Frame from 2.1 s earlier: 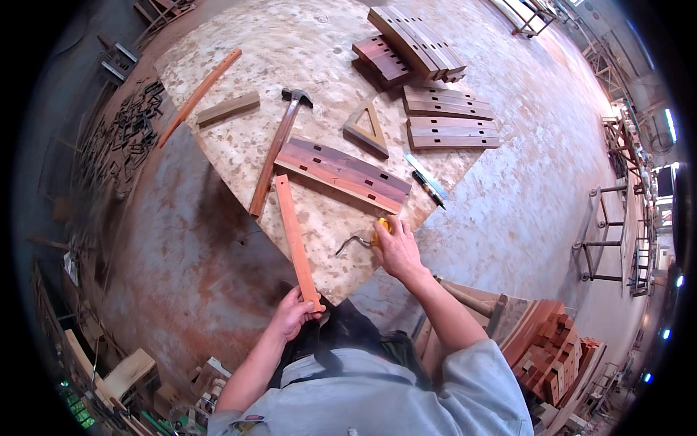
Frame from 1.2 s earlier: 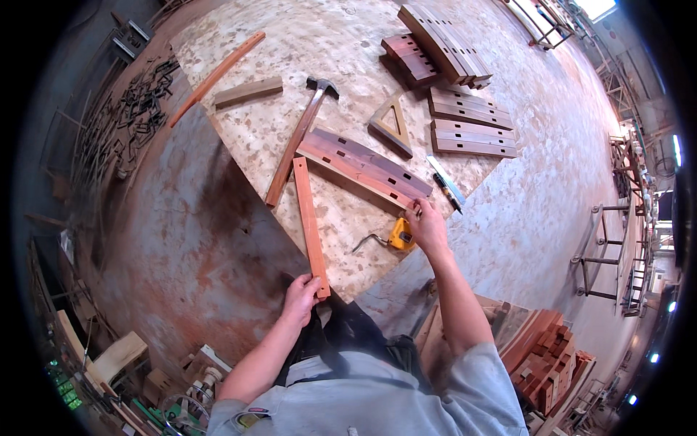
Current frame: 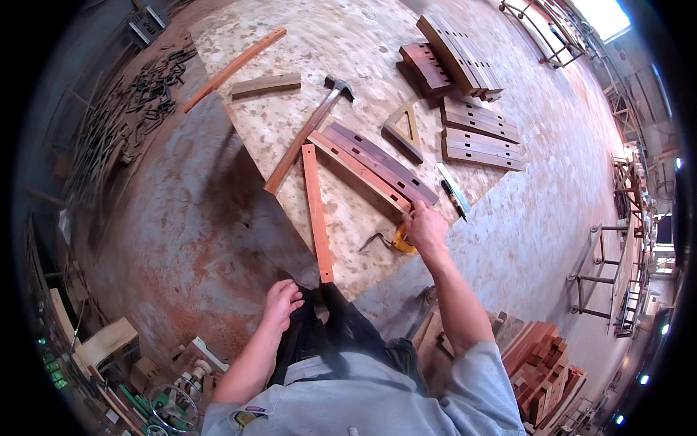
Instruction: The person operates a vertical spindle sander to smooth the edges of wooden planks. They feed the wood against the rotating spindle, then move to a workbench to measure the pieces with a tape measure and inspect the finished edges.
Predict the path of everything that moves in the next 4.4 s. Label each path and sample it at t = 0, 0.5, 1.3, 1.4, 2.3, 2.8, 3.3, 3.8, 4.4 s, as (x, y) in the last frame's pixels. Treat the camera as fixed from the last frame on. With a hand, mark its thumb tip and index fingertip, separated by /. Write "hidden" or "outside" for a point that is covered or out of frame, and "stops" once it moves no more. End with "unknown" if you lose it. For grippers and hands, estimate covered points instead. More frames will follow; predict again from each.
reddish wooden plank with mortise slots: (360, 172) (372, 180) (236, 293) (234, 312) (177, 430) outside outside outside outside
left hand: (294, 285)/(293, 281) (288, 292)/(289, 285) (256, 360)/(245, 349) (252, 375)/(237, 364) outside outside outside outside outside
right hand: (409, 217)/(417, 210) (417, 214)/(420, 221) (269, 324)/(267, 307) (252, 324)/(249, 309) (156, 426)/(156, 421) (120, 403)/(123, 404) (124, 397)/(128, 399) (125, 393)/(130, 395) (120, 391)/(123, 392)

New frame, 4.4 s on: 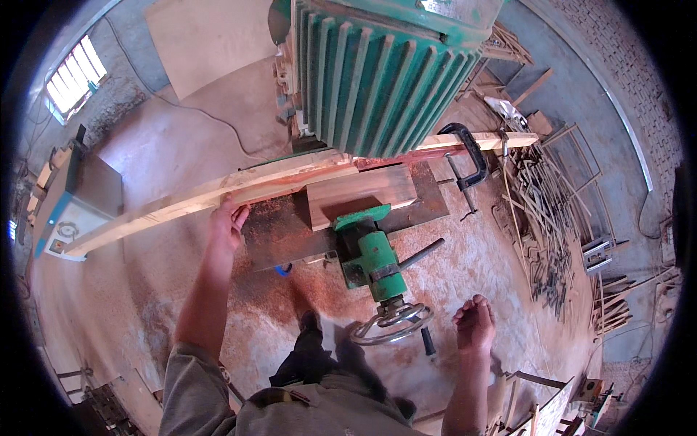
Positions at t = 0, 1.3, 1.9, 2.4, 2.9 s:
reddish wooden plank with mortise slots: (292, 183) (245, 197) (289, 179) stops
left hand: (227, 194)/(236, 195) (192, 223)/(201, 220) (229, 199)/(238, 201) (233, 198)/(241, 202) (239, 200)/(243, 202)
right hand: (483, 300)/(477, 300) (478, 291)/(473, 289) (461, 261)/(454, 257) (342, 250)/(344, 262) (295, 276)/(310, 281)

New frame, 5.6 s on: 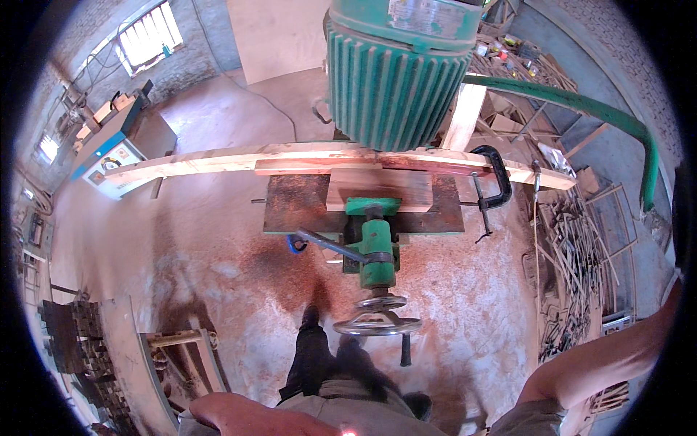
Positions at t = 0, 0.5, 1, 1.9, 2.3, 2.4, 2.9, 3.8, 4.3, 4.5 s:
long green feed lever with white handle: hidden hidden (619, 201) (596, 232) (579, 243) (577, 245) (561, 256) (652, 148) (588, 12) outside
left hand: outside (226, 284)/(229, 283) (253, 341)/(254, 336) (254, 339)/(258, 341) (252, 330)/(255, 330) (251, 328)/(254, 328) (233, 288)/(236, 286) outside/(322, 433) (182, 385)/(238, 366) (209, 247)/(242, 224)

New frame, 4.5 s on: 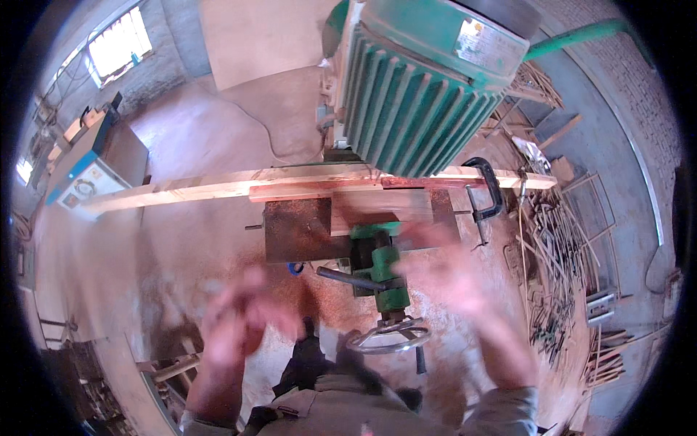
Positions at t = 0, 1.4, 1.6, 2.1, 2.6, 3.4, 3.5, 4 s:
reddish wooden plank with mortise slots: (315, 189) (185, 186) (164, 183) (240, 191) (258, 210) (293, 191) (307, 191) (325, 189)
dark metal clamp lever: (348, 279) (427, 280) (434, 275) stops
left hand: (240, 313)/(271, 280) (167, 186)/(169, 186) (171, 183)/(165, 169) (239, 221)/(231, 189) (194, 232)/(202, 229) (229, 192)/(233, 190) (241, 192)/(246, 190) (264, 188)/(269, 190)
right hand: (423, 266)/(429, 227) (427, 247)/(430, 238) (294, 242)/(295, 217) (228, 207)/(236, 204) (298, 191)/(288, 194) (298, 246)/(295, 238) (346, 264)/(340, 247) (489, 276)/(490, 270)

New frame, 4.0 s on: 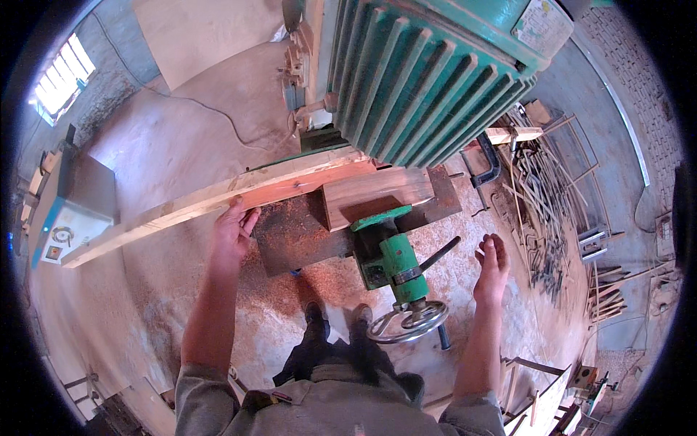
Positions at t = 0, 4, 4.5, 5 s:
left hand: (239, 198)/(244, 197) (287, 361)/(292, 365) stops

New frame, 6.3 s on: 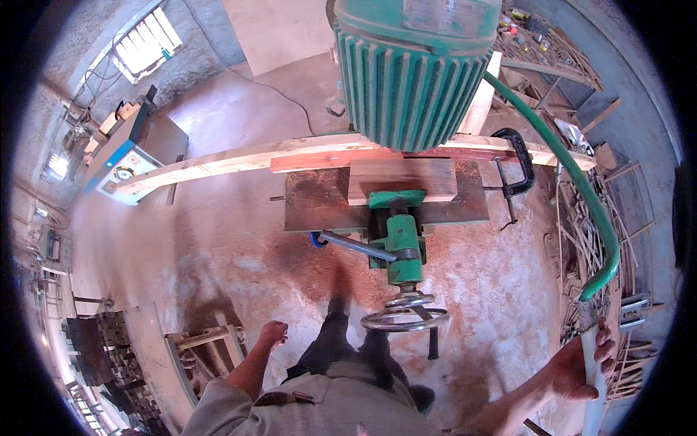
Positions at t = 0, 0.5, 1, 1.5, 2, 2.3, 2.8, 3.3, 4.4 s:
reddish wooden plank with mortise slots: (335, 159) (335, 159) (335, 159) (328, 155) (337, 156) (330, 157) (232, 163) (192, 179) outside
long green feed lever with white handle: (608, 240) (586, 253) (626, 234) hidden hidden hidden hidden hidden hidden
dark metal clamp lever: (357, 245) (357, 245) (357, 245) (357, 245) (421, 256) (450, 260) (447, 249) (447, 249) hidden
green clamp jaw with wooden block: (402, 181) (402, 181) (402, 181) (402, 181) (397, 174) (411, 194) (403, 183) (403, 183) hidden
left hand: (286, 327)/(287, 329) (281, 320)/(282, 324) (270, 263)/(277, 266) (291, 172)/(302, 174) (305, 161)/(315, 162) (302, 168)/(313, 169) (206, 186)/(212, 179) (182, 203)/(188, 181) outside
right hand: (590, 402)/(604, 364) (563, 392)/(576, 362) (614, 395)/(626, 363) unknown

